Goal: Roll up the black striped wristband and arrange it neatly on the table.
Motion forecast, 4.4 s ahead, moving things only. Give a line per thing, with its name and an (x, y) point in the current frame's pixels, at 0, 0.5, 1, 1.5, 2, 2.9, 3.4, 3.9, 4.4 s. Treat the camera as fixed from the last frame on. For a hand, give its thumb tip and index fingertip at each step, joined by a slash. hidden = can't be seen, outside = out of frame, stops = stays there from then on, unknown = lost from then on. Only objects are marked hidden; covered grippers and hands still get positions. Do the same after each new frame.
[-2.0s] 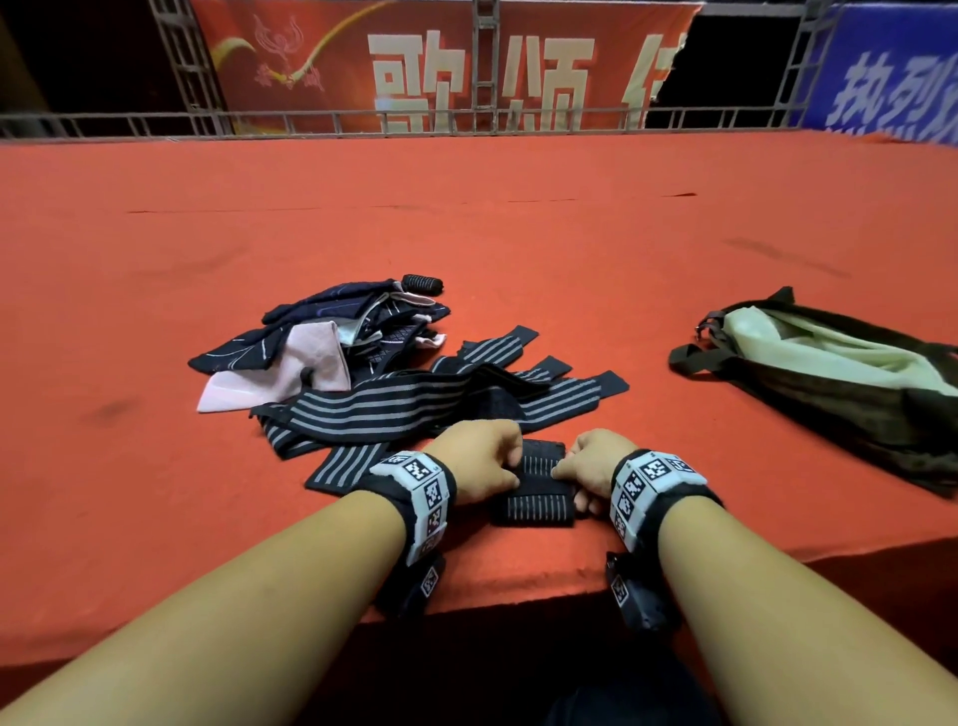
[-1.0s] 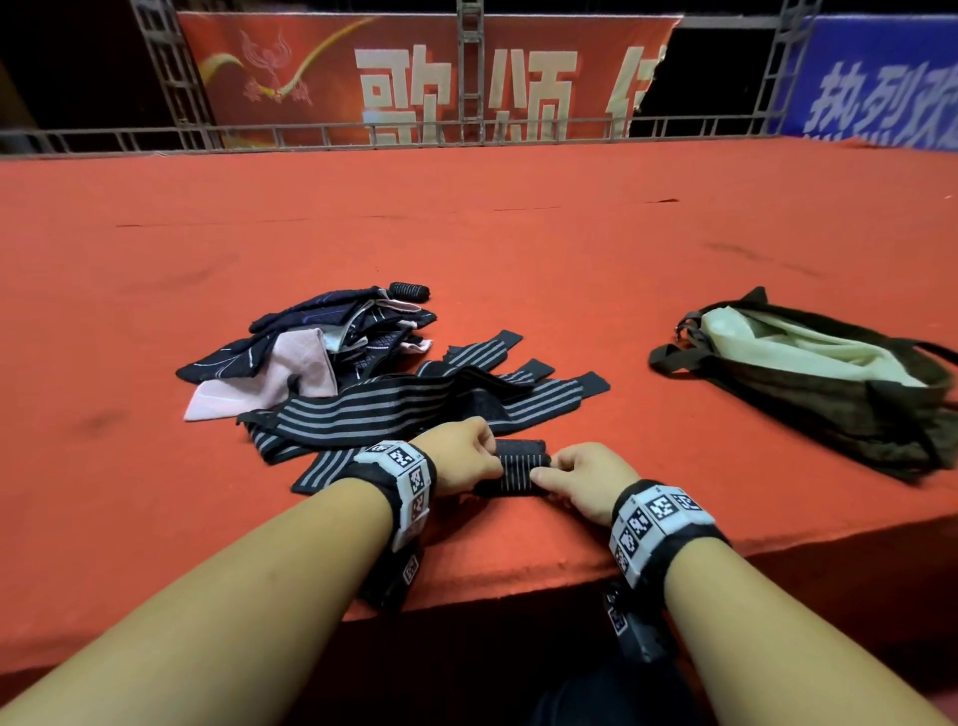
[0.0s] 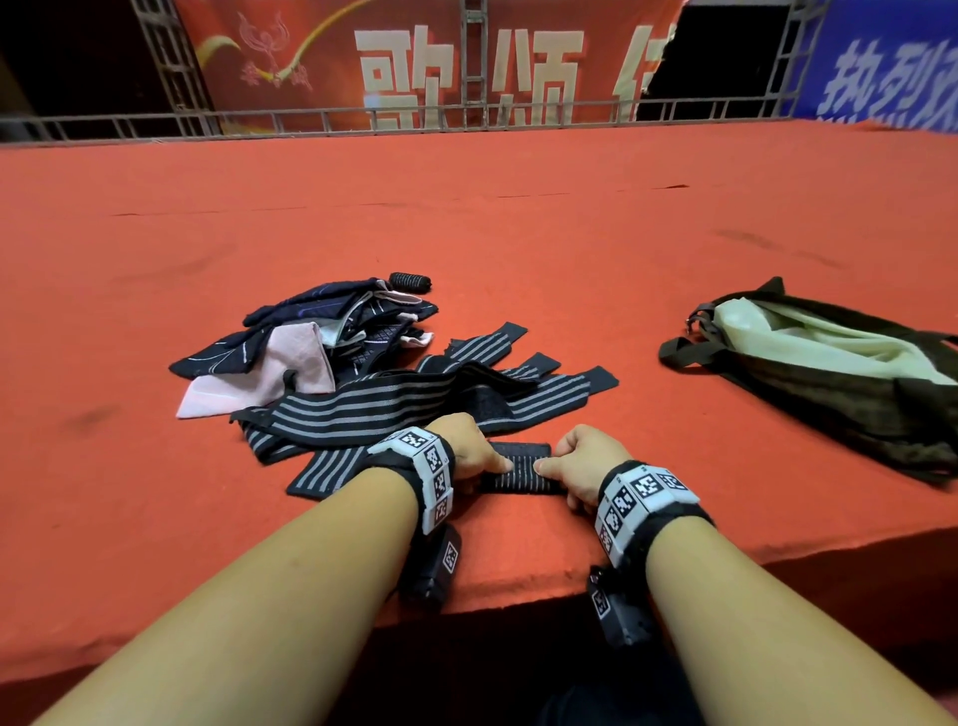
black thin-striped wristband: (521, 469) (528, 469) (539, 463) (542, 468) (544, 464) (532, 461) (534, 468) stops
left hand: (517, 464)/(481, 470) (518, 463)/(492, 445) (530, 462)/(529, 444) (529, 464)/(535, 451) (536, 459)/(541, 447) (520, 454)/(532, 444) (524, 438)/(531, 444) (527, 463)/(535, 453) (526, 462)/(530, 453)
right hand: (541, 461)/(559, 457) (542, 463)/(552, 453) (554, 443)/(560, 463) (556, 455)/(560, 455) (557, 446)/(571, 454) (558, 448)/(538, 450) (554, 461)/(540, 461) (542, 445)/(553, 469) (550, 458)/(551, 469)

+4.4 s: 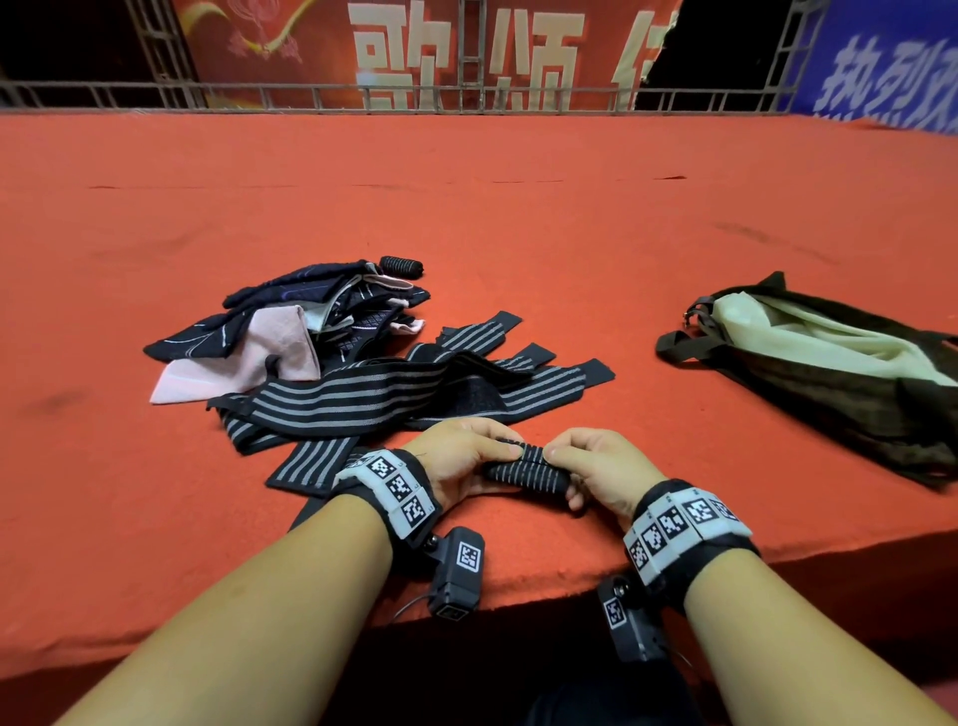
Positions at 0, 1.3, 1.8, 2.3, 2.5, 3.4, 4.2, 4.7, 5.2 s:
black thin-striped wristband: (528, 470) (440, 485) (438, 486) (385, 423) (293, 396) (103, 460) (115, 454) (123, 450) (123, 450)
rolled black thin-striped wristband: hidden (367, 480) (376, 481) (299, 412) (196, 423) (56, 476) (44, 472) stops
long black wrap with wide gray stripes: (401, 389) (401, 389) (401, 389) (401, 389) (401, 389) (401, 389) (342, 396) (471, 306) (472, 404)
long black wrap with wide gray stripes: (314, 463) (314, 463) (314, 463) (314, 463) (314, 463) (314, 463) (314, 463) (336, 400) (368, 379)
left hand: (520, 456)/(524, 447) (354, 517)/(373, 426) (369, 521)/(386, 440) (307, 456)/(309, 393) (202, 461)/(198, 402) (32, 518)/(63, 428) (250, 415)/(263, 387) (334, 414)/(328, 386) (358, 403)/(342, 372)
right hand: (545, 452)/(545, 464) (464, 472)/(461, 460) (457, 524)/(436, 445) (397, 450)/(392, 402) (298, 426)/(308, 377) (124, 491)/(140, 437) (367, 383)/(384, 359) (503, 281)/(510, 275) (456, 408)/(474, 367)

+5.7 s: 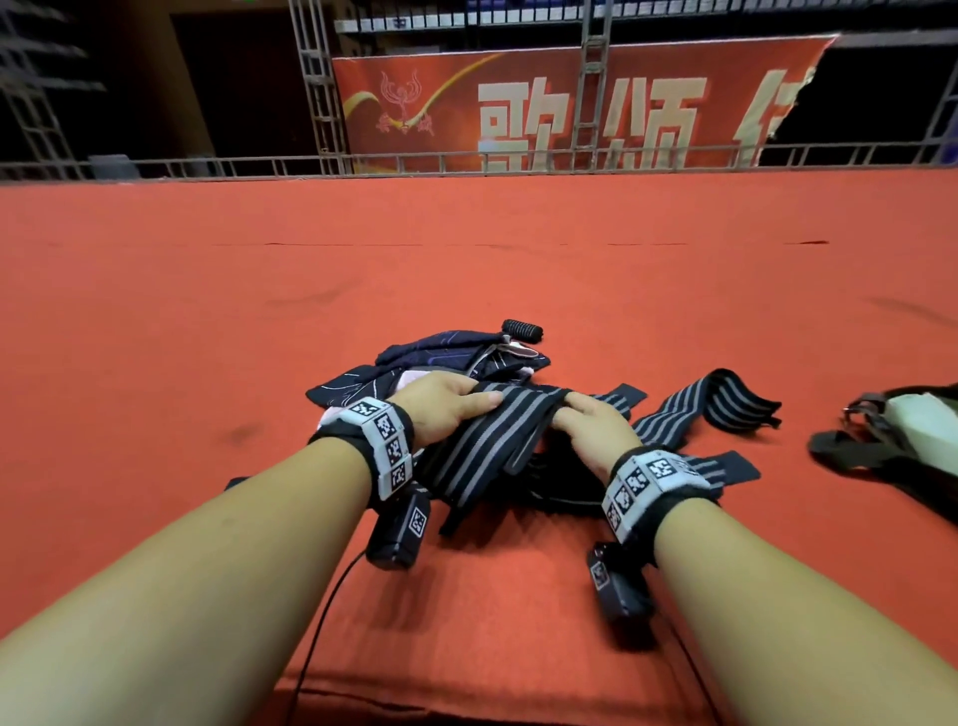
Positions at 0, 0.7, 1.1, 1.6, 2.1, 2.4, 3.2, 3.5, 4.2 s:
black thin-striped wristband: hidden (683, 345) (661, 307) (633, 446) (578, 539) (552, 484) (583, 448) (623, 445) (553, 548)
long black wrap with wide gray stripes: (501, 427) (501, 451) stops
left hand: (513, 397)/(493, 417) (501, 391)/(488, 394) (630, 419)/(624, 403) (504, 515)/(507, 506) (564, 537)/(559, 523) (539, 436)/(546, 417) (583, 495)/(575, 470) (533, 514)/(528, 494) (397, 468)/(385, 464)
right hand: (546, 420)/(536, 413) (722, 322)/(704, 334) (779, 235)/(723, 264) (817, 351)/(773, 377) (582, 411)/(576, 389) (577, 520)/(553, 446) (617, 394)/(609, 403) (771, 378)/(760, 380) (677, 537)/(689, 531)

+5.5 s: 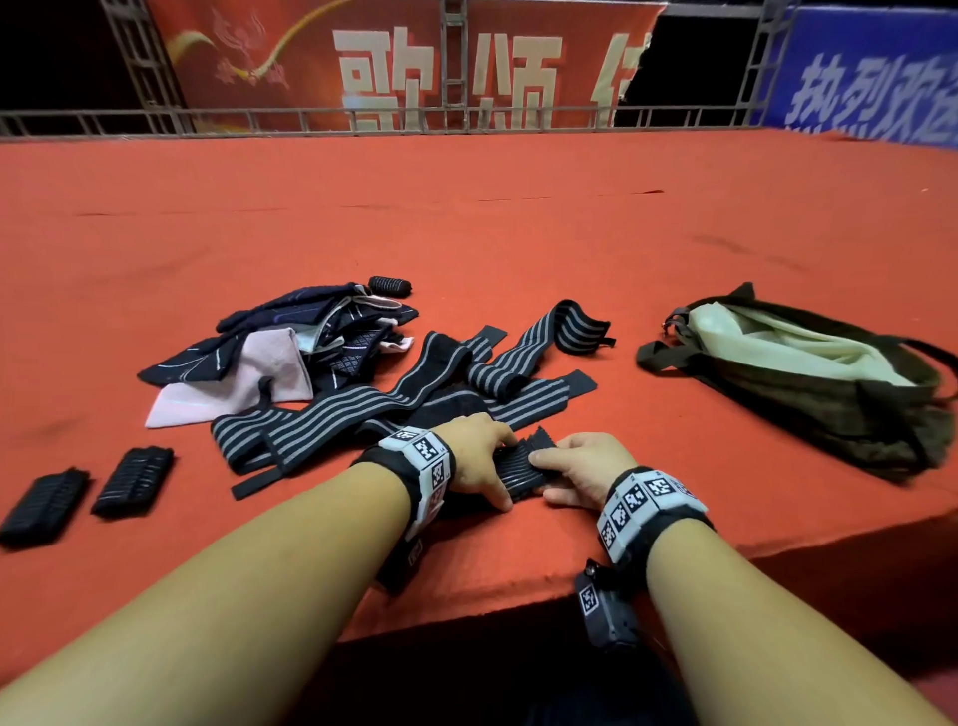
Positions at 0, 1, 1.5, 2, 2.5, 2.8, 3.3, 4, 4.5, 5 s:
black thin-striped wristband: (519, 466) (471, 506) (467, 514) (479, 486) (477, 478) (483, 471) (488, 474) (492, 470) (483, 466) (482, 465)
left hand: (514, 506)/(515, 438) (379, 539)/(428, 490) (418, 541)/(443, 518) (453, 502)/(426, 508) (459, 494)/(423, 500) (451, 481)/(431, 500) (456, 494)/(458, 469) (459, 473)/(476, 470) (476, 463)/(456, 462) (478, 462)/(447, 469)
right hand: (531, 457)/(546, 459) (509, 452)/(508, 429) (546, 482)/(522, 475) (516, 536)/(495, 507) (490, 459)/(495, 464) (496, 448)/(504, 452) (493, 454)/(523, 458) (519, 519)/(498, 486) (495, 465)/(516, 481) (496, 460)/(519, 466)

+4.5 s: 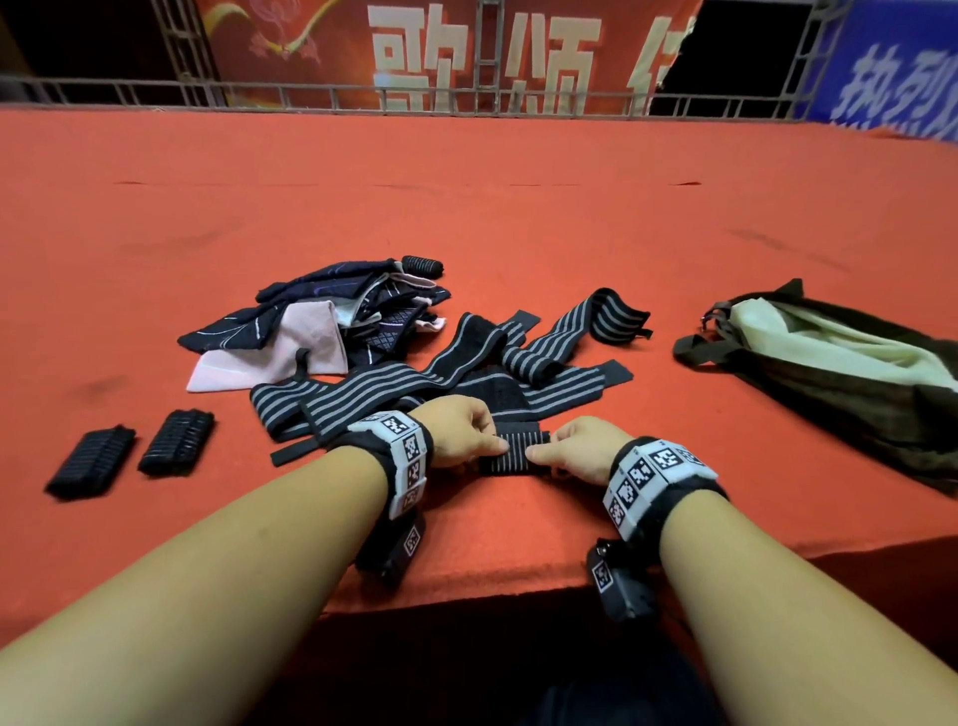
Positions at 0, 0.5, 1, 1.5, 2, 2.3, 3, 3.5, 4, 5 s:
rolled black thin-striped wristband: (90, 461) (90, 461) (90, 461) (90, 461) (90, 461) (90, 461) (90, 461) (90, 461) (90, 461) (107, 438)
black thin-striped wristband: (515, 451) (513, 449) (517, 449) (517, 447) (517, 449) (516, 452) (529, 455) (514, 467) (342, 422) (183, 448)
left hand: (508, 447)/(487, 444) (510, 446)/(478, 450) (511, 447)/(469, 428) (511, 448)/(487, 429) (507, 444)/(493, 436) (507, 441)/(496, 435) (520, 480)/(514, 431) (498, 462)/(494, 416) (336, 440)/(333, 419) (176, 465)/(186, 416)
right hand: (527, 450)/(548, 467) (528, 445)/(550, 453) (525, 439)/(532, 428) (528, 428)/(526, 425) (531, 442)/(531, 434) (531, 441)/(527, 441) (548, 447)/(518, 433) (528, 456)/(526, 450) (359, 426)/(372, 423) (207, 455)/(215, 429)

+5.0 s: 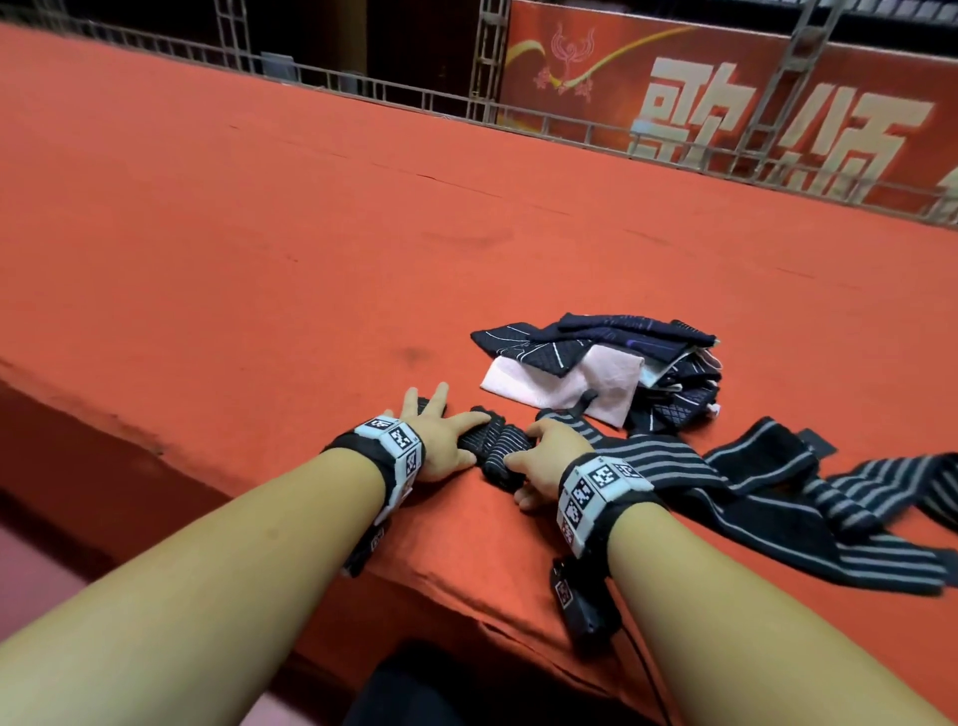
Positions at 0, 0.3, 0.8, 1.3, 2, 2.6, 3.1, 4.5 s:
black thin-striped wristband: (509, 455) (504, 454) (489, 442) (502, 443) (518, 436) (518, 436) hidden hidden
long black wrap with wide gray stripes: (838, 509) (838, 509) (838, 509) (838, 509) (845, 506) (888, 551) (874, 547) (723, 500)
long black wrap with wide gray stripes: (659, 458) (659, 458) (659, 458) (659, 458) (685, 461) (720, 453) (678, 407) (739, 532)
left hand: (473, 456)/(486, 414) (451, 449)/(458, 416) (425, 432)/(439, 374) (493, 456)/(506, 423) (714, 456)/(706, 446) (748, 546)/(724, 458) (681, 418)/(689, 423) (646, 435)/(661, 436)
right hand: (507, 463)/(518, 441) (503, 460)/(517, 447) (495, 448)/(504, 423) (533, 436)/(534, 433) (852, 518)/(838, 522) outside outside (831, 538)/(786, 514)

